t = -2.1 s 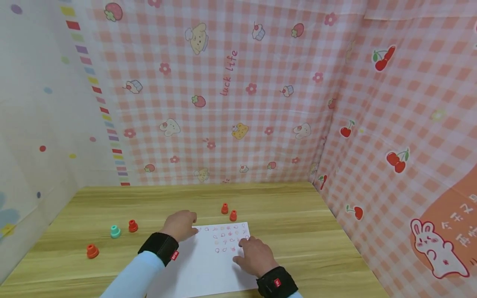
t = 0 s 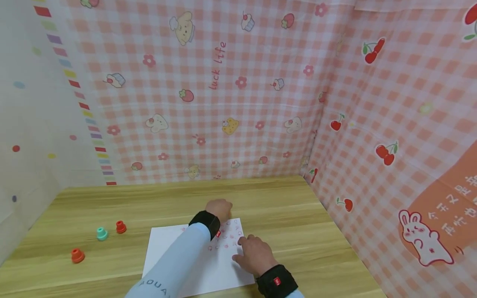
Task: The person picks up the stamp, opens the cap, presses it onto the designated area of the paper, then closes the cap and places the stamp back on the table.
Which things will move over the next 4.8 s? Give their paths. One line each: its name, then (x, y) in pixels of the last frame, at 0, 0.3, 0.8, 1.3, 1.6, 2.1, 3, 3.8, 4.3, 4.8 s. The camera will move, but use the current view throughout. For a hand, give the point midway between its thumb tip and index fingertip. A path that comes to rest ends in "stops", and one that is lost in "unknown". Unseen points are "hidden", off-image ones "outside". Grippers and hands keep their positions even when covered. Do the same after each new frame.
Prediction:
small orange-red stamp: hidden hidden hidden hidden (214, 217) (205, 223) (194, 237) (205, 247) (211, 248) (209, 246)
left hand: (228, 209) (228, 210) (224, 208) (218, 210) (215, 213) (206, 220) (196, 236) (206, 245) (210, 246) (212, 244)
right hand: (235, 247) (236, 247) (235, 246) (232, 246) (231, 245) (228, 242) (225, 241) (220, 238) (216, 238) (213, 239)

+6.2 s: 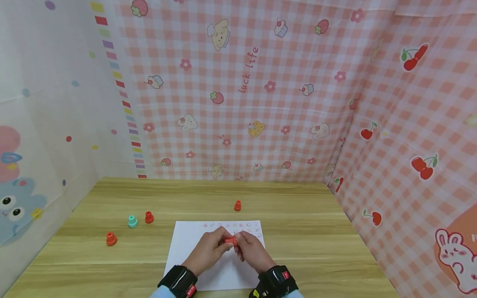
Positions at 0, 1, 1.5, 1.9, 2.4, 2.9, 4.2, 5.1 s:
small orange-red stamp: (231, 241) (217, 229) (207, 221) (200, 216) (197, 218) (200, 221) stops
left hand: (233, 239) (220, 228) (212, 221) (204, 216) (200, 219) stops

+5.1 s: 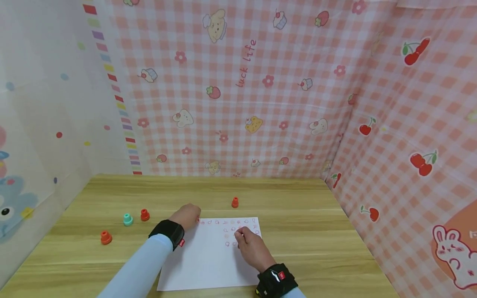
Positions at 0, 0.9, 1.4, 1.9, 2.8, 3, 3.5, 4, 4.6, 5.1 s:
small orange-red stamp: (198, 221) (199, 220) (199, 220) (199, 221) (198, 221) (198, 220) (193, 212) (198, 217) (206, 224) (212, 227)
left hand: (197, 216) (198, 216) (198, 215) (197, 218) (198, 216) (198, 216) (195, 211) (202, 216) (209, 223) (215, 224)

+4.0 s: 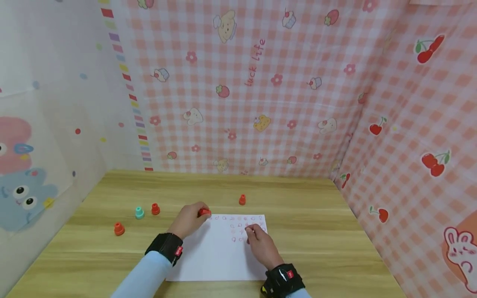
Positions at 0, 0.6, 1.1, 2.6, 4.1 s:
small orange-red stamp: (206, 213) (214, 220) (219, 222) (235, 230) (235, 231)
left hand: (210, 211) (217, 218) (222, 220) (237, 228) (238, 229)

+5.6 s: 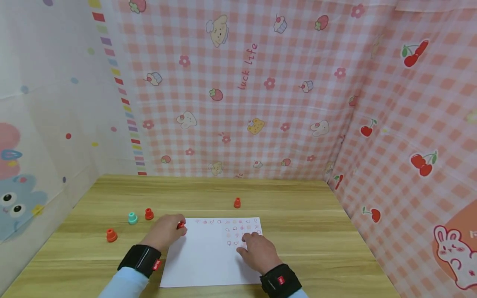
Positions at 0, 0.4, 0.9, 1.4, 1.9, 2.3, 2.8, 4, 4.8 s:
small orange-red stamp: (181, 224) (161, 225) (144, 225) (137, 227) (137, 229) (135, 236) stops
left hand: (188, 225) (169, 224) (151, 224) (143, 224) (142, 227) (142, 221) (152, 217) (199, 215) (220, 208)

